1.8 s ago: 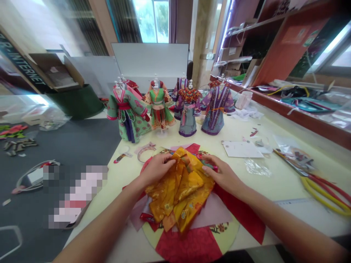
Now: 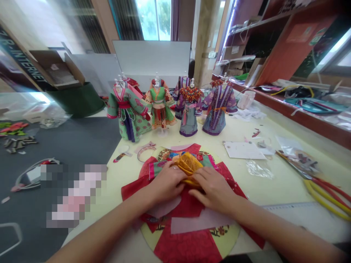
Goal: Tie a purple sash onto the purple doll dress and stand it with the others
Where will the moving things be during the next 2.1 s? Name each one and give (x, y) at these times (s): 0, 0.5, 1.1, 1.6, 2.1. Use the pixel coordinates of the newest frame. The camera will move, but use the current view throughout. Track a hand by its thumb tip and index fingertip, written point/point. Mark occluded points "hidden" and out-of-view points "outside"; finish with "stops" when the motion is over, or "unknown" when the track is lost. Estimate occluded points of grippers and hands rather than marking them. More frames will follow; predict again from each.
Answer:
yellow doll garment: (188, 167) (190, 160) (202, 159) (330, 152) (334, 160)
left hand: (184, 183)/(189, 184) (194, 172)/(194, 172) (201, 163)/(196, 155) (171, 162)/(168, 159) (171, 170)/(169, 158)
right hand: (192, 187)/(191, 180) (197, 164)/(197, 165) (210, 168)/(208, 167) (340, 150)/(336, 152) (273, 151)/(270, 146)

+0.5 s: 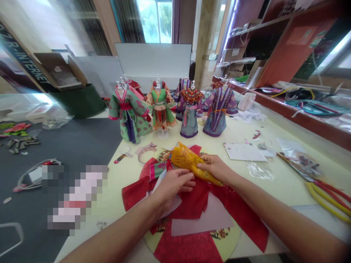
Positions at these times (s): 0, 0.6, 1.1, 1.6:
yellow doll garment: (191, 161) (203, 160) (333, 154) (337, 163)
left hand: (195, 174)/(195, 174) (202, 165)/(197, 157) (172, 164)/(169, 161) (173, 171)/(171, 159)
right hand: (198, 165)/(198, 166) (211, 170)/(209, 169) (343, 152)/(339, 155) (275, 153)/(272, 148)

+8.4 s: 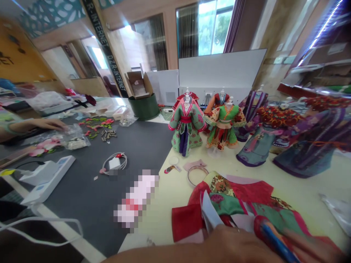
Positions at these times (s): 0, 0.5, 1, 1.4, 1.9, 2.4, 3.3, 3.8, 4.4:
blue and orange fan-shaped doll skirt: (263, 230) (248, 240) (288, 241) (272, 244) (189, 182) (182, 173) (188, 184) stops
green doll top with pink trim: (258, 212) (258, 212) (258, 212) (254, 215) (250, 219) (248, 220) (229, 206) (212, 199) (209, 197)
red doll robe with round red and yellow cloth: (236, 194) (236, 194) (236, 194) (236, 194) (236, 194) (236, 194) (236, 194) outside outside
left hand: outside outside (237, 213)/(235, 214) (225, 190)/(223, 202) (173, 152)/(181, 156) (184, 161)/(176, 165) (227, 197)/(224, 193) (215, 187)/(211, 182) (213, 186)/(210, 176)

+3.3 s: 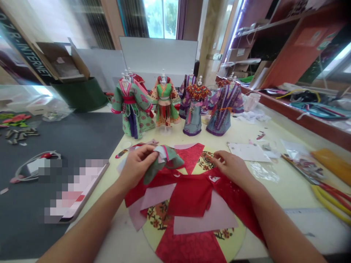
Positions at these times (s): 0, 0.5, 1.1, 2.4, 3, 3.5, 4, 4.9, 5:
green doll top with pink trim: (163, 160) (150, 159) (148, 159) (162, 186) (165, 186) (169, 187) (181, 173) (189, 213) (189, 214)
red doll robe with round red and yellow cloth: (190, 199) (189, 198) (197, 185) hidden hidden (321, 171) stops
left hand: (159, 153)/(160, 153) (149, 148)/(149, 147) (148, 148)/(148, 143) (172, 170)/(167, 168) (173, 171)/(170, 170) (177, 180)/(174, 179) (169, 167)/(170, 168) (187, 229)/(183, 214) (185, 221)/(183, 215)
right hand: (212, 158)/(213, 159) (212, 161)/(214, 166) (216, 139)/(215, 139) unknown

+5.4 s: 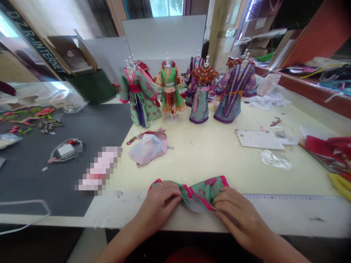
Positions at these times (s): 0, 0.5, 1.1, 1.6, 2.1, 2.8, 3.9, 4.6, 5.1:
green doll top with pink trim: (193, 194) (198, 207) (195, 194) (176, 195) (174, 205) (177, 201) (195, 194) (195, 192) (196, 191)
left hand: (180, 197)/(184, 200) (170, 200)/(170, 205) (166, 178)/(165, 182) (173, 178)/(172, 183) (172, 189)/(171, 184) (170, 191)/(168, 179) (175, 209)/(174, 204) (179, 218)/(186, 221) (181, 217)/(186, 222)
right hand: (220, 211)/(213, 213) (231, 217)/(229, 218) (233, 188)/(229, 190) (190, 196)/(186, 186) (191, 195)/(190, 199) (186, 218)/(181, 200) (198, 210)/(200, 218) (199, 225)/(198, 207) (202, 223)/(191, 224)

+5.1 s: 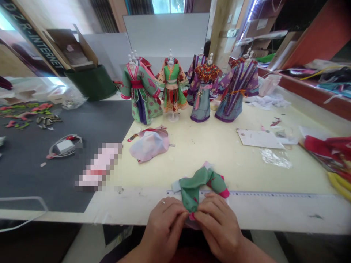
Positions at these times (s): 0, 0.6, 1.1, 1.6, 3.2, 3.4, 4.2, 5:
blue and orange fan-shaped doll skirt: (149, 144) (149, 144) (149, 144) (149, 144) (163, 136) (165, 130) (198, 167) (196, 168)
green doll top with pink trim: (199, 188) (196, 194) (195, 195) (187, 196) hidden hidden hidden hidden
left hand: (184, 213)/(188, 218) (159, 193)/(161, 194) (171, 195)/(171, 200) (160, 180)/(160, 177) (160, 104)/(161, 119) (111, 40)/(152, 82) (164, 185)/(169, 173) (154, 180)/(158, 172)
right hand: (205, 218)/(194, 219) (218, 227)/(212, 232) (209, 242)/(206, 249) (225, 197)/(220, 186) (190, 153)/(193, 114) (189, 137)/(179, 133) (232, 171)/(225, 162) (236, 191)/(227, 184)

